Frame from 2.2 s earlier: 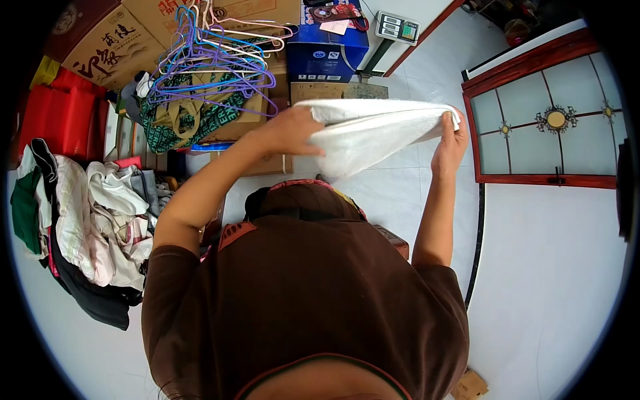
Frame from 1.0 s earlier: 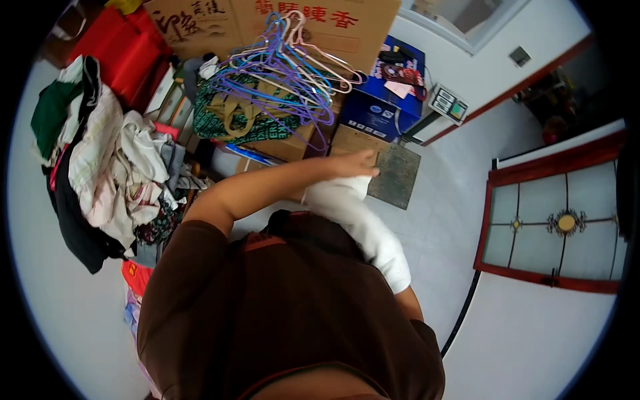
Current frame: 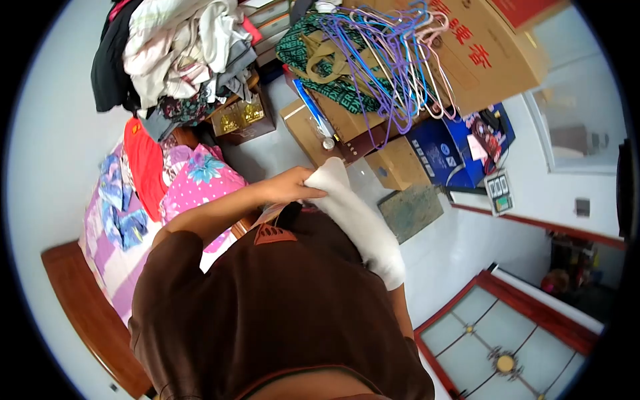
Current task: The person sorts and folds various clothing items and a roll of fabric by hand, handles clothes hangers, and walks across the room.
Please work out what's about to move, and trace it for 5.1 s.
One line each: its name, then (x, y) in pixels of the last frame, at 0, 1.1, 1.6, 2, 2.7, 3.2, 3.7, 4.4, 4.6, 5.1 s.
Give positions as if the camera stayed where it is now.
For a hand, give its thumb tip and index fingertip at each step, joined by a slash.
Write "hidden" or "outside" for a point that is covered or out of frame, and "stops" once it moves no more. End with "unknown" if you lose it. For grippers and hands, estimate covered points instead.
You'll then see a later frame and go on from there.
white towel with blue band: (358, 218) (243, 226) (278, 210) (293, 206) (301, 198) (265, 188) (255, 207) (226, 198) (266, 214) (268, 229)
left hand: (324, 197)/(328, 191) (178, 286)/(186, 273) (219, 250)/(218, 230) (238, 239)/(236, 217) (231, 228)/(229, 218) (219, 220)/(224, 215) (216, 247)/(210, 242) (195, 258)/(191, 259) (239, 261)/(237, 266) (254, 262)/(250, 251)
right hand: (359, 233)/(358, 231) (149, 271)/(155, 262) (290, 208)/(281, 194) (335, 213)/(333, 191) (330, 220)/(325, 202) (291, 205)/(285, 193) (299, 192)/(298, 193) (249, 171)/(249, 171) (299, 186)/(302, 190) (305, 209)/(303, 210)

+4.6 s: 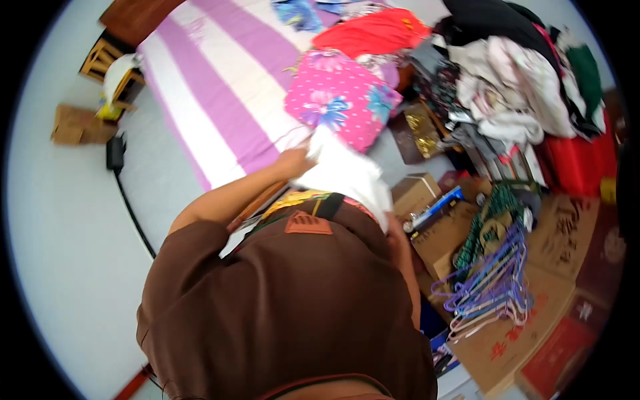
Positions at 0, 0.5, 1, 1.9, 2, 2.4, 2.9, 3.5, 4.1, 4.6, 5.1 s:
white towel with blue band: (345, 175) (335, 182) (338, 177) (404, 115) (414, 113) (443, 82) (424, 80) (485, 72) (580, 65) (578, 68) (581, 76)
left hand: (316, 164)/(305, 158) (318, 183)/(326, 174) (311, 183)/(324, 168) (422, 59)/(424, 55) (438, 56)/(442, 48) (465, 49)/(473, 43) (468, 43)/(469, 39) (451, 18)/(452, 15) (417, 29)/(418, 34) (395, 60)/(393, 65) (358, 79)/(356, 84)
right hand: (383, 213)/(376, 214) (377, 231)/(371, 226) (375, 232)/(374, 227) (426, 146)/(431, 143) (431, 144)/(435, 143) (463, 122)/(487, 118) (453, 87)/(450, 83) (526, 59)/(519, 56) unknown

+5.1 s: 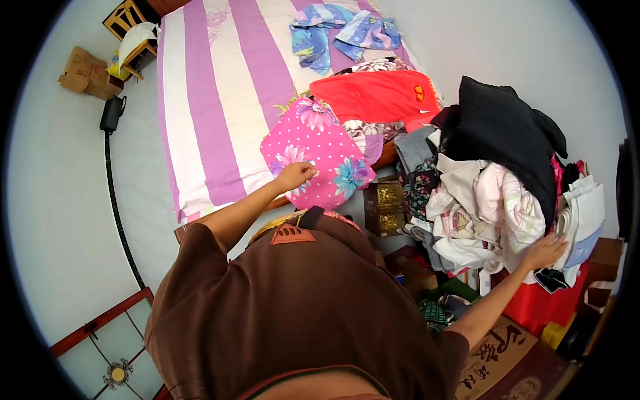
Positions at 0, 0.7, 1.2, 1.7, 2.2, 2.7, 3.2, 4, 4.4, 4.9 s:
left hand: (315, 172)/(313, 174) (268, 195)/(267, 194) (247, 235)/(246, 237) (243, 239)/(242, 237) (201, 226)/(201, 225) (222, 241)/(221, 237) (251, 268)/(250, 265) (270, 294)/(269, 287) (287, 306)/(287, 302) (293, 332)/(293, 329)
right hand: (555, 232)/(566, 233) (353, 233)/(360, 220) (322, 259)/(325, 247) (306, 282)/(313, 274) (245, 304)/(254, 301) (259, 335)/(268, 336) (274, 386)/(279, 386) outside outside outside

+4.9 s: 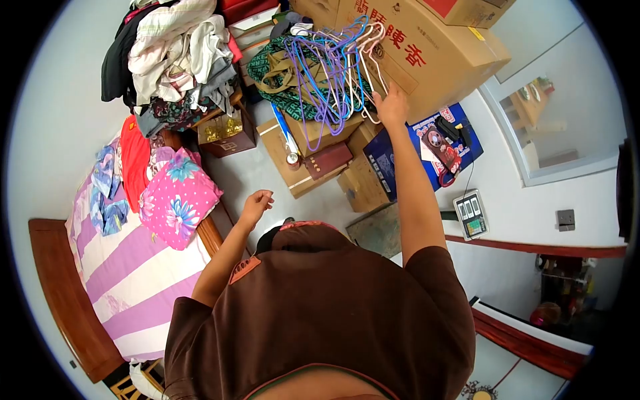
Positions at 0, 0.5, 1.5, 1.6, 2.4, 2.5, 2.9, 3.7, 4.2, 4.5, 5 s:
bunch of plastic clothes hangers: (335, 72) (336, 72) (331, 68) (329, 67) (315, 50) (315, 47) (312, 33) (288, 10) outside stops
left hand: (270, 193)/(273, 195) (256, 189)/(260, 190) (325, 134)/(323, 118) (311, 138)/(312, 127) (245, 94)/(248, 94) (242, 79)/(245, 80) (262, 46)/(264, 47) (275, 24)/(273, 24) (271, 16)/(278, 18) (289, 21)/(292, 17) (293, 12)/(296, 9)
right hand: (376, 94)/(393, 84) (362, 97)/(363, 96) (339, 102)/(362, 82) (342, 100)/(364, 81) (310, 106)/(308, 85) (306, 105)/(305, 87) (313, 82)/(307, 66) (288, 52)/(290, 42) (280, 26)/(287, 22) (273, 25)/(287, 22) (273, 33)/(286, 30)

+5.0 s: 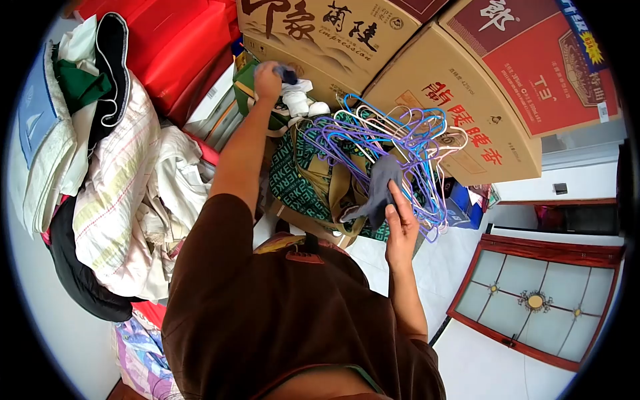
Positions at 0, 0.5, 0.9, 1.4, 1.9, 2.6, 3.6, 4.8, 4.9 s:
dark gray sock: (380, 192) (348, 168) (304, 148) (312, 155) (317, 161) (328, 162) (315, 220) hidden hidden
blue-gray sock with navy cuff: (283, 74) (359, 132) (341, 153) (351, 157) (353, 162) (344, 149) hidden hidden hidden
left hand: (276, 72)/(277, 64) (342, 148)/(345, 131) (274, 146)/(279, 127) (291, 149)/(307, 136) (310, 181)/(318, 152) (328, 182)/(328, 183) (310, 169)/(315, 177) (278, 106)/(279, 99) (279, 109)/(279, 102)
right hand: (388, 208)/(392, 186) (347, 158)/(357, 130) (379, 141)/(374, 130) (383, 149)/(373, 134) (387, 152)/(377, 133) (334, 188)/(341, 161) (330, 202)/(305, 203) (360, 218)/(350, 211) (366, 221)/(355, 214)

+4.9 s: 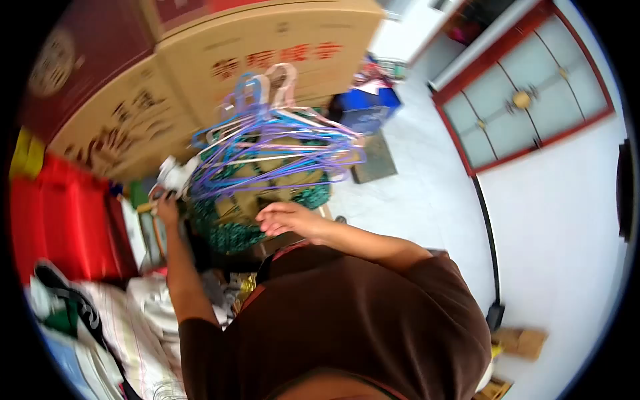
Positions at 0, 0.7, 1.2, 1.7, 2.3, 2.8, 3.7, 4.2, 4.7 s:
left hand: (174, 195)/(170, 191) (203, 202)/(190, 196) (318, 189)/(311, 181) (270, 284)/(266, 283) (228, 296)/(223, 292) (217, 310)/(211, 309) (269, 324)/(261, 327) (312, 265)/(303, 261) (299, 213)/(286, 224)
right hand: (269, 216)/(260, 219) (374, 196)/(363, 198) (431, 202)/(423, 203) (403, 209)/(396, 212) (330, 234)/(324, 237) (350, 225)/(343, 229) (380, 201)/(374, 206) (362, 174)/(356, 171) (364, 153)/(354, 143)

